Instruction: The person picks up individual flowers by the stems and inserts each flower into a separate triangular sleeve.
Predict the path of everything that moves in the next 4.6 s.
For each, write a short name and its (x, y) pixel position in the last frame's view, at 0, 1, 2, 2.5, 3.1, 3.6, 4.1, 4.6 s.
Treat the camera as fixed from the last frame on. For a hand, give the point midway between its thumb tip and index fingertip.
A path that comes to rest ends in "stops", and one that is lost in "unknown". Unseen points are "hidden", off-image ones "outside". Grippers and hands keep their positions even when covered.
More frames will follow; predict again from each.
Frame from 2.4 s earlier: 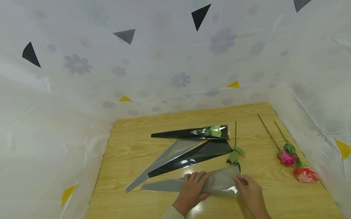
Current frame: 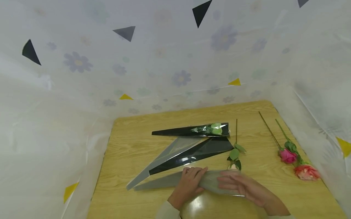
gray translucent triangular sleeve: (197, 181) (187, 175) (185, 175) (184, 175) (178, 171) (167, 166) (163, 164) (166, 167)
peach rose with leafy stem: (236, 151) (236, 151) (235, 151) (234, 150) (241, 149) (246, 153) (252, 161) (245, 162)
left hand: (208, 179) (197, 173) (195, 173) (194, 172) (188, 167) (178, 162) (175, 161) (180, 164)
right hand: (229, 175) (244, 165) (238, 155) (238, 156) (247, 153) (255, 160) (264, 165) (256, 164)

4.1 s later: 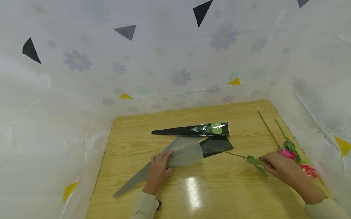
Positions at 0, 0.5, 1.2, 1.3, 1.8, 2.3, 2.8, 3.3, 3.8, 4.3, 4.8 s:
gray translucent triangular sleeve: (163, 163) (166, 166) (172, 170) (173, 170) (176, 170) (178, 170) (179, 170) (182, 172) (184, 175) (186, 175) (187, 175)
peach rose with leafy stem: (252, 160) (245, 161) (229, 168) (228, 168) (225, 170) (225, 172) (225, 172) (227, 174) (227, 176) (223, 176) (223, 176)
left hand: (175, 160) (180, 163) (187, 168) (187, 168) (190, 169) (192, 170) (192, 168) (196, 172) (199, 175) stops
right hand: (263, 165) (256, 163) (241, 170) (240, 170) (234, 173) (232, 173) (232, 177) (237, 180) (232, 175) (233, 171) (232, 171)

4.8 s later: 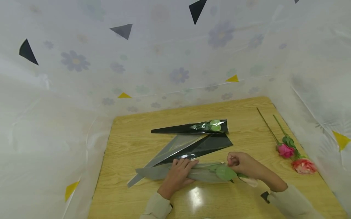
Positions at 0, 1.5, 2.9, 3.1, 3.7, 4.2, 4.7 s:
gray translucent triangular sleeve: (186, 172) (183, 167) (187, 165) (186, 165) (182, 163) (182, 164) (185, 164)
peach rose with leafy stem: (222, 172) (214, 160) (202, 163) (201, 162) (196, 163) (195, 163) (193, 164)
left hand: (199, 172) (194, 164) (199, 164) (199, 164) (195, 161) (196, 162) (197, 163)
right hand: (231, 167) (239, 151) (230, 152) (230, 152) (233, 162) (230, 162) (225, 162)

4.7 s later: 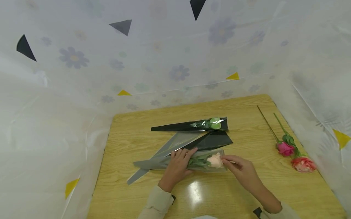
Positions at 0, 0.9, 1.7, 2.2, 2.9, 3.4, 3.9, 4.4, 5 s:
gray translucent triangular sleeve: (185, 162) (186, 162) (184, 160) (190, 160) (192, 160) (192, 156) (194, 143) (193, 136) (192, 137)
peach rose with leafy stem: (192, 162) (189, 163) (186, 161) (192, 160) (194, 160) (195, 156) (196, 144) (197, 134) (196, 135)
left hand: (197, 161) (201, 162) (197, 158) (205, 159) (203, 152) (204, 150) (199, 143) (193, 151) (194, 158)
right hand: (225, 160) (221, 163) (228, 162) (209, 170) (210, 168) (206, 161) (208, 148) (207, 141) (211, 145)

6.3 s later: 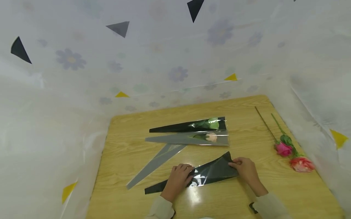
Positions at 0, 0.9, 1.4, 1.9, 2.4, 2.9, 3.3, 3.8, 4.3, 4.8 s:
black triangular sleeve: (197, 176) (203, 170) (204, 170) (203, 171) (200, 175) (199, 173) (198, 173) (196, 171) (194, 170) (193, 170)
left hand: (196, 173) (205, 172) (204, 171) (203, 171) (203, 173) (205, 172) (206, 171) (203, 170) (198, 166) (198, 165)
right hand: (232, 163) (233, 162) (237, 158) (231, 160) (229, 166) (227, 164) (224, 165) (225, 164) (228, 161) (230, 159)

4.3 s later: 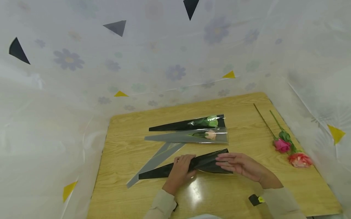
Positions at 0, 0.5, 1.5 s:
right hand: (226, 158) (229, 157) (270, 134)

